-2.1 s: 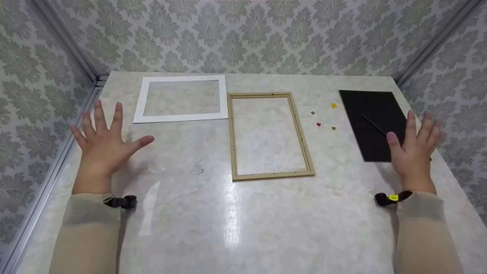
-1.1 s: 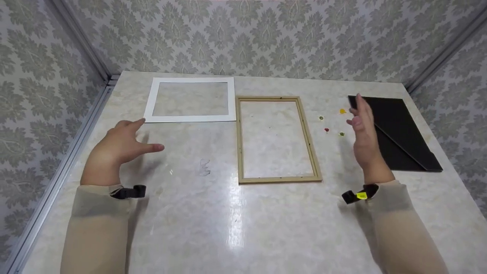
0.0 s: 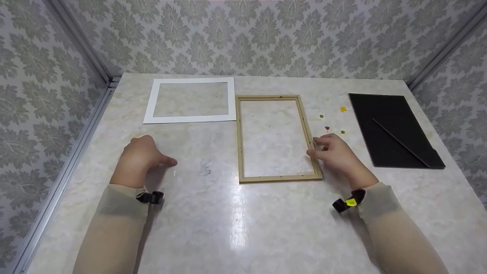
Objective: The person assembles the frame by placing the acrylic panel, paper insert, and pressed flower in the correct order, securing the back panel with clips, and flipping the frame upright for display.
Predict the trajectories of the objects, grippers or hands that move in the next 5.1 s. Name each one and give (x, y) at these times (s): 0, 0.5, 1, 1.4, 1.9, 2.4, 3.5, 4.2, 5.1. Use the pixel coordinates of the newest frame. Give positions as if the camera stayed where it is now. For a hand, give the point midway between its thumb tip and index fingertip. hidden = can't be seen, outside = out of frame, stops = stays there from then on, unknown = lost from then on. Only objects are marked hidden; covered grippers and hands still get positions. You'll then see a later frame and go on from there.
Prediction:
clear acrylic panel: (185, 158) (185, 159) (186, 155) (186, 142) (193, 122) (226, 116) (270, 134) (273, 136) (274, 137)
left hand: (163, 158) (158, 154) (150, 138) (149, 121) (146, 99) (184, 83) (228, 104) (235, 106) (239, 120)

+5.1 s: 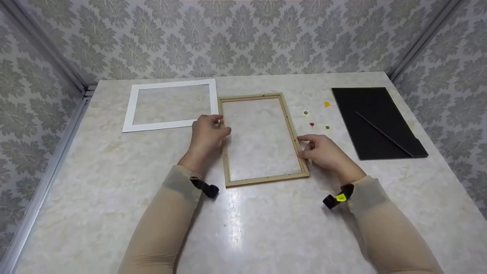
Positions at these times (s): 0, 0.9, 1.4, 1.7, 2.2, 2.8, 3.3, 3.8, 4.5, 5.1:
white paper mat insert: (172, 104) (172, 104) (172, 104) (172, 104) (172, 104) (172, 105) (168, 98) (169, 93) (168, 93) (192, 93)
left hand: (223, 122) (225, 126) (224, 126) (220, 125) (166, 109) (131, 130) (127, 113) (133, 105) (128, 105) (145, 95)

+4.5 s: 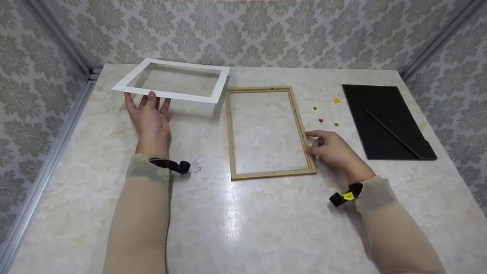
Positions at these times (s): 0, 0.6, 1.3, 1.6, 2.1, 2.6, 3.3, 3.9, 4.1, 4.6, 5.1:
clear acrylic panel: (267, 130) (267, 130) (262, 135) (258, 137) stops
white paper mat insert: (176, 80) (200, 82) (244, 108) (251, 120) (254, 132) (258, 134) stops
wooden picture frame: (267, 132) (267, 132) (262, 137) (258, 139) stops
left hand: (135, 90) (153, 81) (198, 86) (209, 94) (215, 101) (219, 108) (221, 119) (221, 120) (220, 120) (221, 120) (217, 118)
right hand: (300, 140) (300, 141) (296, 145) (293, 148) (291, 149) (292, 149) (292, 149) (291, 150) (289, 152) (289, 154) (295, 143)

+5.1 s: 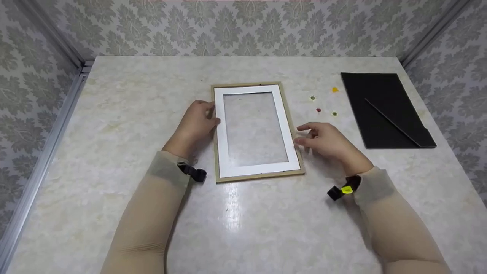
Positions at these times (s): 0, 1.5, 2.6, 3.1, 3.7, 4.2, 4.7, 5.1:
red pressed flower: (318, 110) (318, 111) (282, 104) (268, 117) (263, 121) stops
right hand: (292, 134) (318, 115) (282, 108) (266, 119) (262, 124) (281, 112) (335, 103) (333, 112)

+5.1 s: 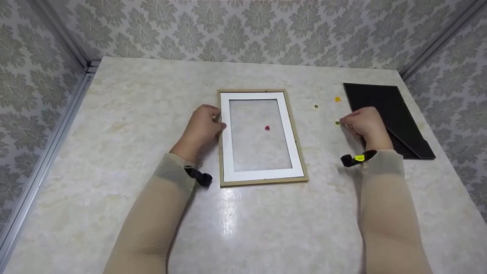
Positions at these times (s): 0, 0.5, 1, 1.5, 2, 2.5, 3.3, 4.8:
white pressed daisy: (337, 123) (337, 123) (337, 123) (323, 115) (282, 107) (249, 113) stops
right hand: (335, 121) (334, 121) (335, 122) (326, 113) (283, 103) (251, 107) (252, 101) (312, 105)

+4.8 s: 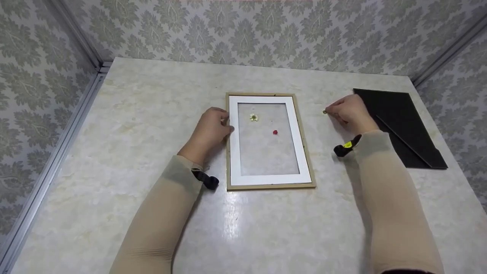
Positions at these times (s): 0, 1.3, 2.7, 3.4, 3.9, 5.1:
white pressed daisy: (325, 112) (300, 105) (271, 115) stops
right hand: (321, 110) (303, 104) (309, 88) (345, 99) (344, 106) (343, 107)

